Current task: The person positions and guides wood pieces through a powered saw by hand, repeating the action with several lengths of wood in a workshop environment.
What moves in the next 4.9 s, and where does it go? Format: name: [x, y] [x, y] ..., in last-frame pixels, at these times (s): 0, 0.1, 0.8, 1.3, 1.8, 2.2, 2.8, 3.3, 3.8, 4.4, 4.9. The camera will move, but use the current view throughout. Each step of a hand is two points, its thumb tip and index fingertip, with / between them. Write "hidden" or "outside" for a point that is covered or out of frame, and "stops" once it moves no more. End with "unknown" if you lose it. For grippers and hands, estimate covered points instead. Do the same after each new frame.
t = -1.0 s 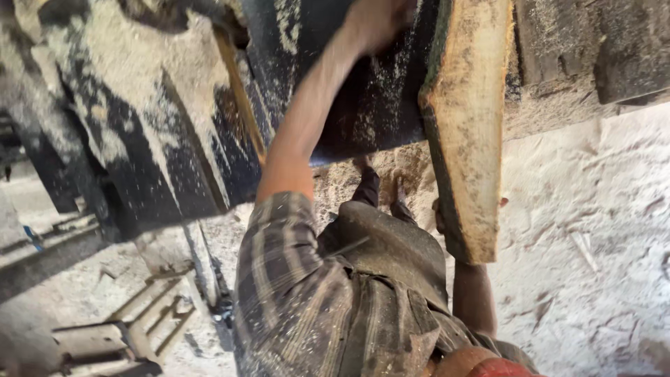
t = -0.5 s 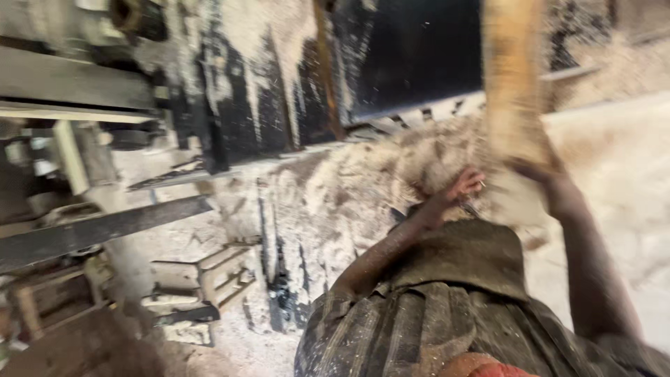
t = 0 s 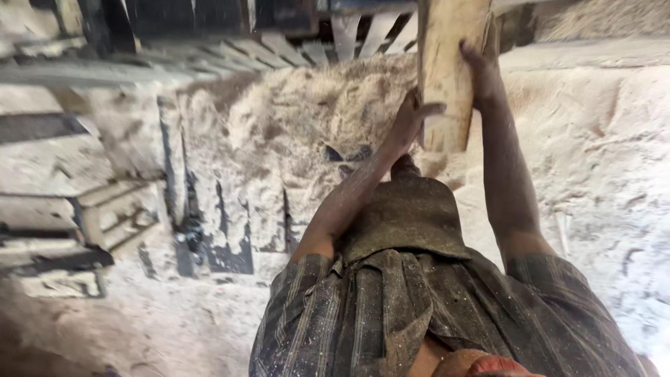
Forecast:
long pale wood slab with bark edges: [453, 47] [456, 52] [397, 78] [382, 10] outside outside outside outside outside outside outside
left hand: [445, 107]/[431, 87] [441, 102]/[431, 86] [381, 199]/[372, 176] [369, 143]/[348, 112] [386, 47]/[369, 20] outside [376, 27]/[367, 12] outside outside [372, 122]/[363, 115] [390, 142]/[384, 114]
right hand: [463, 46]/[484, 15] [462, 45]/[489, 29] [387, 158]/[414, 130] [383, 82]/[414, 57] outside outside outside outside outside outside outside

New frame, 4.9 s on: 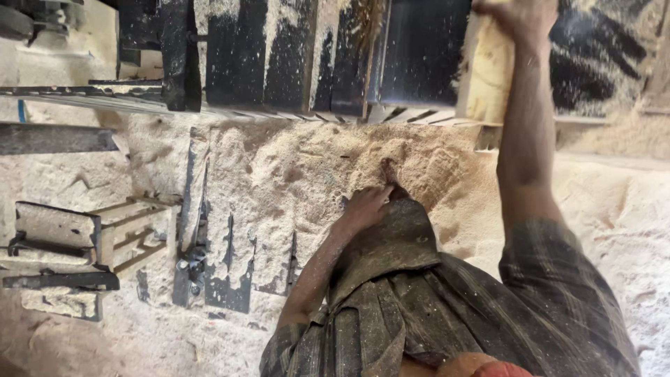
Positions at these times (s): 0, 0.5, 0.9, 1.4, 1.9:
long pale wood slab with bark edges: [490, 52] [418, 117] [395, 149] [403, 107] [406, 99]
left hand: [394, 210]/[392, 183] [390, 233]/[382, 215] [363, 275]/[366, 252] [366, 256]/[366, 232] [371, 239]/[369, 214]
right hand: [486, 16]/outside [389, 184]/[450, 152] [368, 224]/[421, 188] [369, 199]/[424, 167] [383, 179]/[431, 151]

